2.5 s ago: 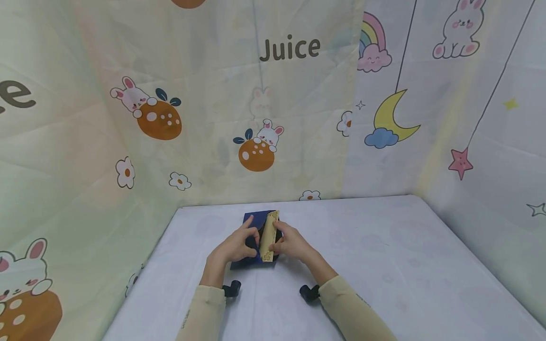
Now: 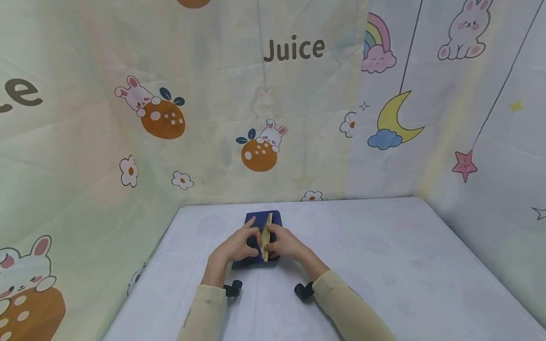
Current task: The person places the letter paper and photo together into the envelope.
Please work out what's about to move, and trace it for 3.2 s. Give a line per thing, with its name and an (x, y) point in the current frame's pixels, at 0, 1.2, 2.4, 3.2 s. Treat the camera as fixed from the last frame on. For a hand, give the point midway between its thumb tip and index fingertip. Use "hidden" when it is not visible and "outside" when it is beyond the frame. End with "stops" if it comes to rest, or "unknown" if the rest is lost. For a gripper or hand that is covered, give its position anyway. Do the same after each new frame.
right hand: (265, 239) (264, 241) (262, 239) (282, 231)

